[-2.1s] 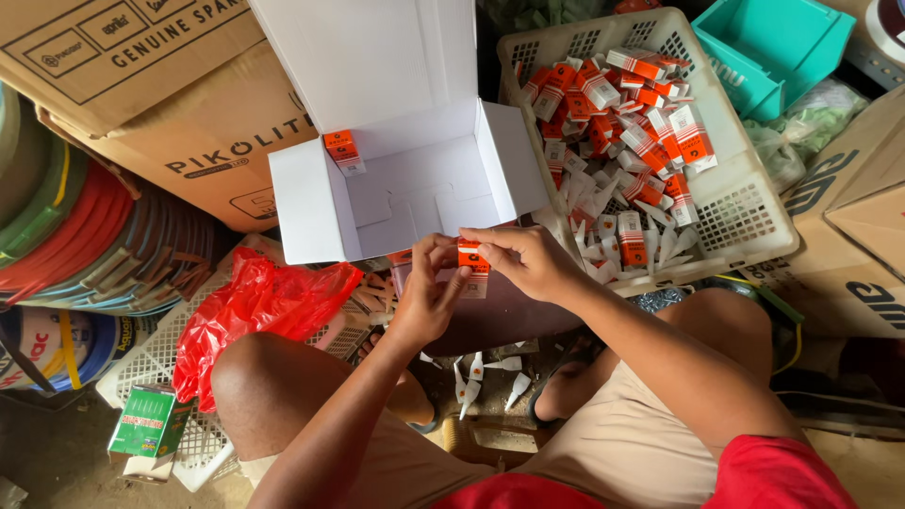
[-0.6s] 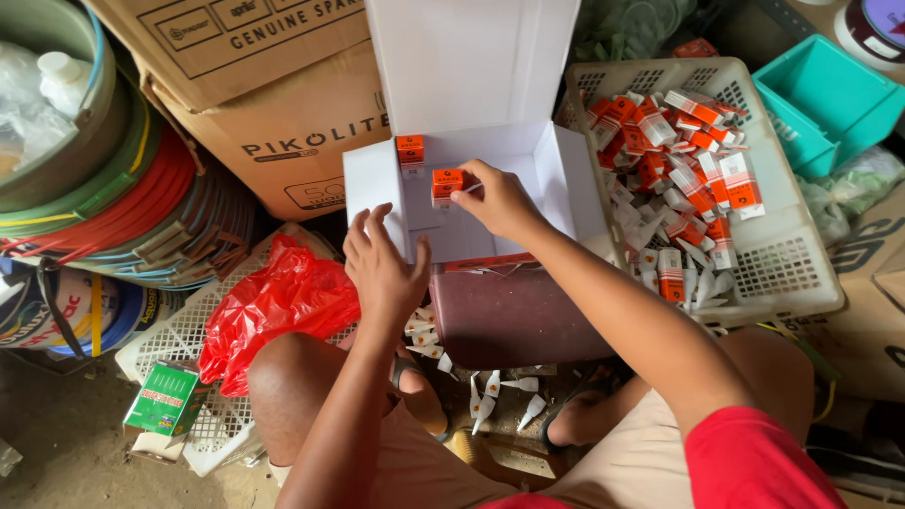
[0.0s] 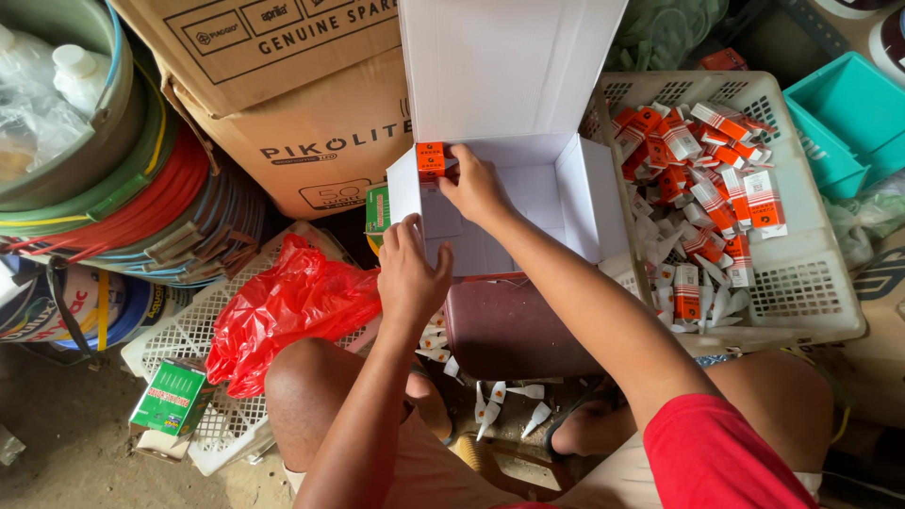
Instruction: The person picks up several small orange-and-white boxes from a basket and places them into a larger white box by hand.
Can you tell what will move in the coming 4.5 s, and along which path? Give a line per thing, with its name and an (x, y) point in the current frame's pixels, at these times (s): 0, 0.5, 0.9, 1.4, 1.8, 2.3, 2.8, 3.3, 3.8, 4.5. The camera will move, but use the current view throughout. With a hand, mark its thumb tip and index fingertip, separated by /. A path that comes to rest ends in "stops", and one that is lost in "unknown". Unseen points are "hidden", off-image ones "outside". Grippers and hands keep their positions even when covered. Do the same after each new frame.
small orange-and-white box: hidden hidden hidden hidden hidden hidden (635, 184) (617, 247) (550, 266) (531, 258)
white glue bottle: hidden hidden hidden hidden hidden (645, 201) (661, 189) (647, 233) (593, 240) (582, 244)
left hand: (449, 258)/(418, 227) (451, 241)/(412, 211) (512, 220)/(492, 187) (531, 230)/(514, 199) (516, 227)/(510, 213) (503, 229)/(502, 215) (526, 220)/(526, 203) (604, 275)/(627, 237) (550, 291)/(538, 259) (543, 283)/(522, 240)
right hand: (443, 186)/(448, 162) (577, 203)/(573, 182) (672, 231)/(666, 220) (614, 251)/(629, 230) (659, 242)/(656, 234) (633, 230)/(638, 226) (639, 222)/(647, 217) (633, 274)/(645, 267) (578, 273)/(576, 277) (555, 265)/(564, 282)

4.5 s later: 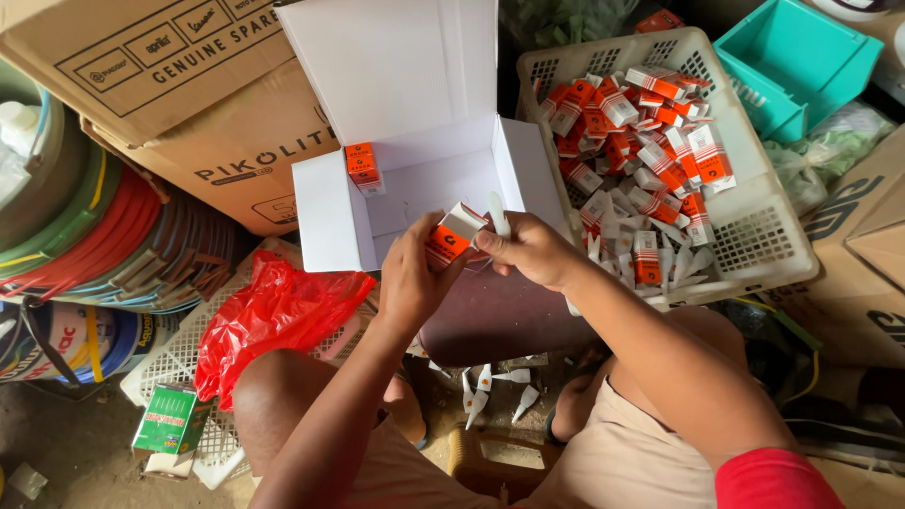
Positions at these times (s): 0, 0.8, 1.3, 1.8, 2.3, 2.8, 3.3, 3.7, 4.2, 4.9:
small orange-and-white box: (451, 238) (452, 251) (454, 264) (413, 284) (436, 315) (447, 293) (441, 292) (440, 292) (438, 287) (454, 293)
white glue bottle: (498, 218) (483, 238) hidden hidden hidden hidden hidden hidden hidden hidden
left hand: (468, 261)/(437, 221) (459, 271)/(447, 230) (468, 285)/(458, 243) (427, 313)/(416, 264) (445, 342)/(448, 294) (450, 324)/(453, 277) (446, 320)/(448, 272) (445, 319)/(451, 272) (445, 310)/(437, 272) (479, 319)/(450, 259)
right hand: (474, 242)/(487, 257) (497, 241)/(484, 222) (479, 262)/(478, 254) (478, 310)/(480, 307) (487, 287)/(489, 292) (482, 276)/(482, 278) (480, 296)/(486, 292) (468, 323)/(480, 317) (518, 272)/(514, 270) (495, 282)/(473, 267)

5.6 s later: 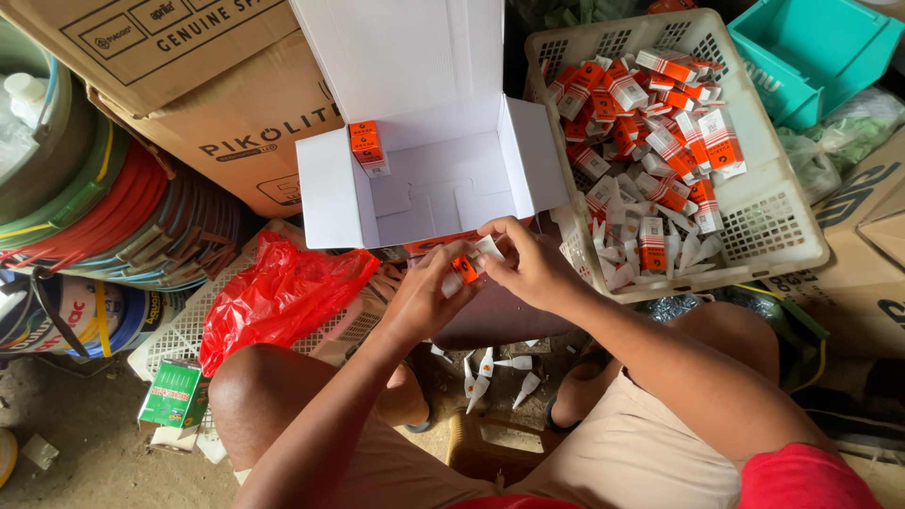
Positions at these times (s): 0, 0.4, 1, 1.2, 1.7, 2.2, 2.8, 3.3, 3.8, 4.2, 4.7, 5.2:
small orange-and-white box: (464, 269) (466, 251) (465, 247) (469, 245) (468, 243) (467, 237) (390, 167) (378, 160) (363, 169) stops
left hand: (483, 290)/(475, 250) (486, 275)/(467, 234) (485, 274)/(461, 223) (483, 272)/(465, 230) (484, 267)/(462, 228) (473, 265)/(449, 222) (373, 230)/(333, 205) (401, 229)/(364, 205) (508, 222)/(501, 192) (603, 184)/(609, 183) (603, 173)/(606, 168) (617, 224)/(619, 207)
right hand: (487, 266)/(485, 243) (487, 251)/(473, 228) (487, 256)/(468, 222) (486, 252)/(472, 219) (479, 258)/(466, 220) (475, 260)/(472, 209) (401, 184)/(400, 166) (388, 176)/(395, 170) (587, 182)/(582, 169) (597, 238)/(594, 235) (647, 208)/(635, 178) (641, 245)/(639, 187)

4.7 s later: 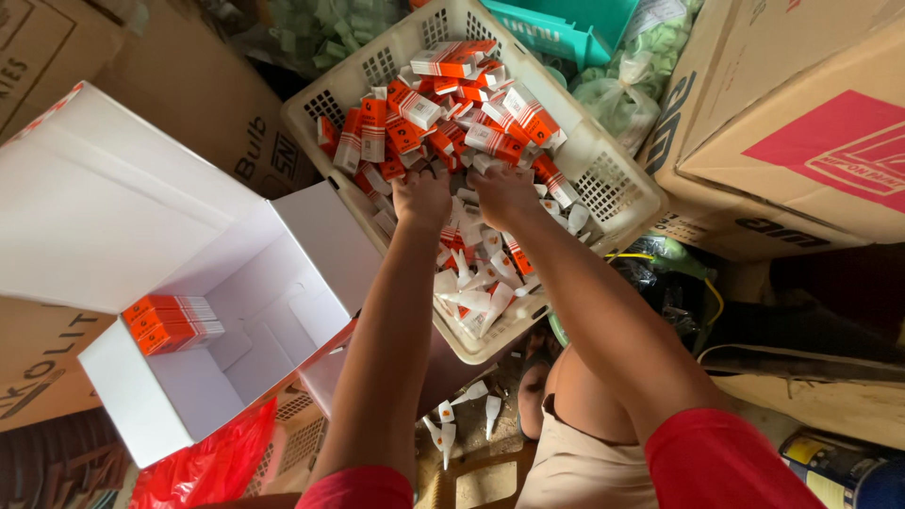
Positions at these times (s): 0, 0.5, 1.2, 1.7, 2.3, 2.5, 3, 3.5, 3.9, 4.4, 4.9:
handful of small boxes and glue bottles: hidden (484, 216) (492, 219) (488, 214) (488, 209) (487, 193) (477, 161) (425, 332) (369, 384) (384, 347) (382, 341)
left hand: (436, 194)/(443, 183) (477, 236)/(476, 213) (514, 257)/(482, 208) (503, 255)/(480, 211) (515, 257)/(489, 220) (511, 233)/(491, 210) (488, 165)/(455, 160) (425, 346)/(401, 339) (378, 386)/(358, 384) (386, 357)/(348, 346) (380, 370)/(348, 365)
right hand: (493, 212)/(469, 186) (507, 248)/(479, 191) (498, 245)/(486, 195) (494, 241)/(486, 201) (505, 219)/(493, 196) (501, 202)/(497, 178) (513, 143)/(524, 113) (471, 178)/(478, 148) (400, 397)/(393, 387) (406, 338)/(398, 318) (396, 400)/(392, 388)

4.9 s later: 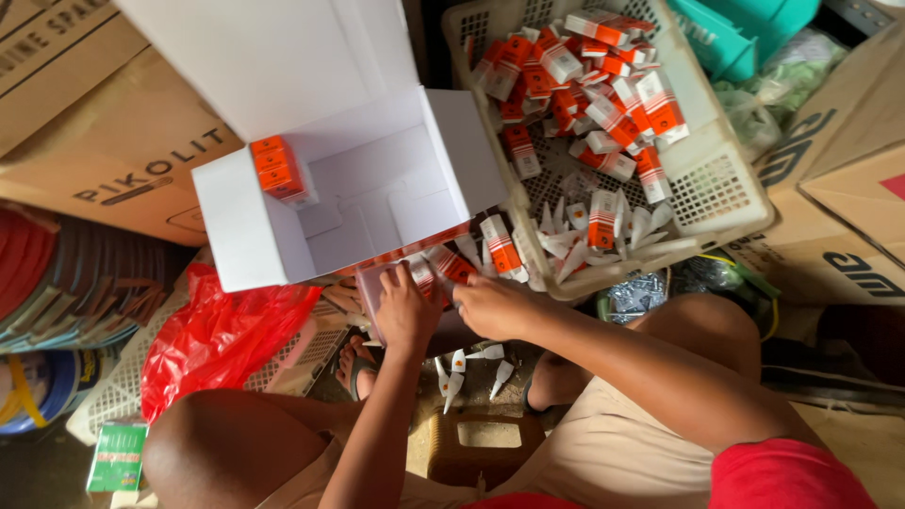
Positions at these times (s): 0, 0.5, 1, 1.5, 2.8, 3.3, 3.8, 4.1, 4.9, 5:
handful of glue bottles with an orange box: (600, 225) (600, 225) (587, 240) (591, 240) (618, 155) (515, 226) (436, 293) (445, 274) (413, 282) (413, 282)
left hand: (439, 292)/(409, 278) (587, 264)/(575, 234) (583, 287)/(553, 232) (586, 286)/(554, 247) (607, 188)/(593, 163) (504, 252)/(473, 219) (441, 314)/(426, 312) (444, 262)/(423, 266) (412, 303)/(413, 304) (424, 334)/(424, 335)
right hand: (463, 315)/(456, 307) (590, 202)/(603, 186) (551, 221)/(578, 222) (569, 225)/(581, 212) (597, 148)/(601, 128) (484, 233)/(490, 193) (426, 296)/(442, 274) (448, 251)/(479, 237) (469, 343)/(478, 330) (473, 358)/(489, 349)

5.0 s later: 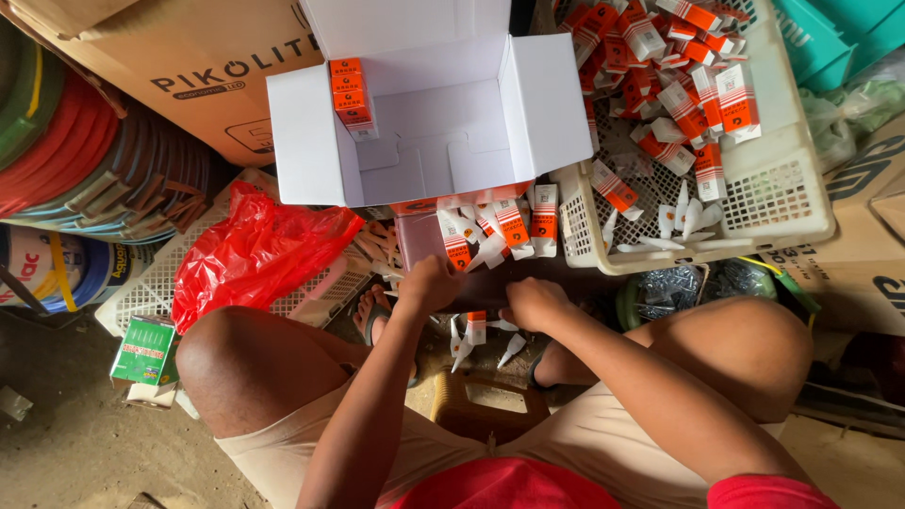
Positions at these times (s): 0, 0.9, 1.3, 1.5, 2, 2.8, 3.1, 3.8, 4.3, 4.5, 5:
small orange-and-white box: (455, 246) (447, 242) (434, 248) (433, 256) (412, 258) (475, 254) (473, 237) stops
white glue bottle: hidden hidden hidden hidden (456, 235) (503, 219) (510, 220) (500, 214) (498, 207) (505, 208) (534, 193)
left hand: (462, 285)/(459, 288) (469, 268)/(431, 255) (444, 282)/(416, 267) (443, 292)/(413, 273) (409, 291)/(398, 263) (457, 275)/(459, 223) (488, 266)/(465, 223) (490, 274)/(476, 256) (488, 267)/(453, 214) (480, 266)/(457, 211) (478, 263)/(474, 222)
right hand: (504, 318)/(520, 313) (485, 264)/(484, 252) (489, 257)/(494, 252) (488, 266)/(488, 255) (467, 266)/(447, 249) (481, 251)/(496, 242) (467, 244)/(494, 235) (493, 227)/(497, 245) (489, 211)/(493, 239) (488, 218)/(493, 239) (504, 210)/(514, 218)

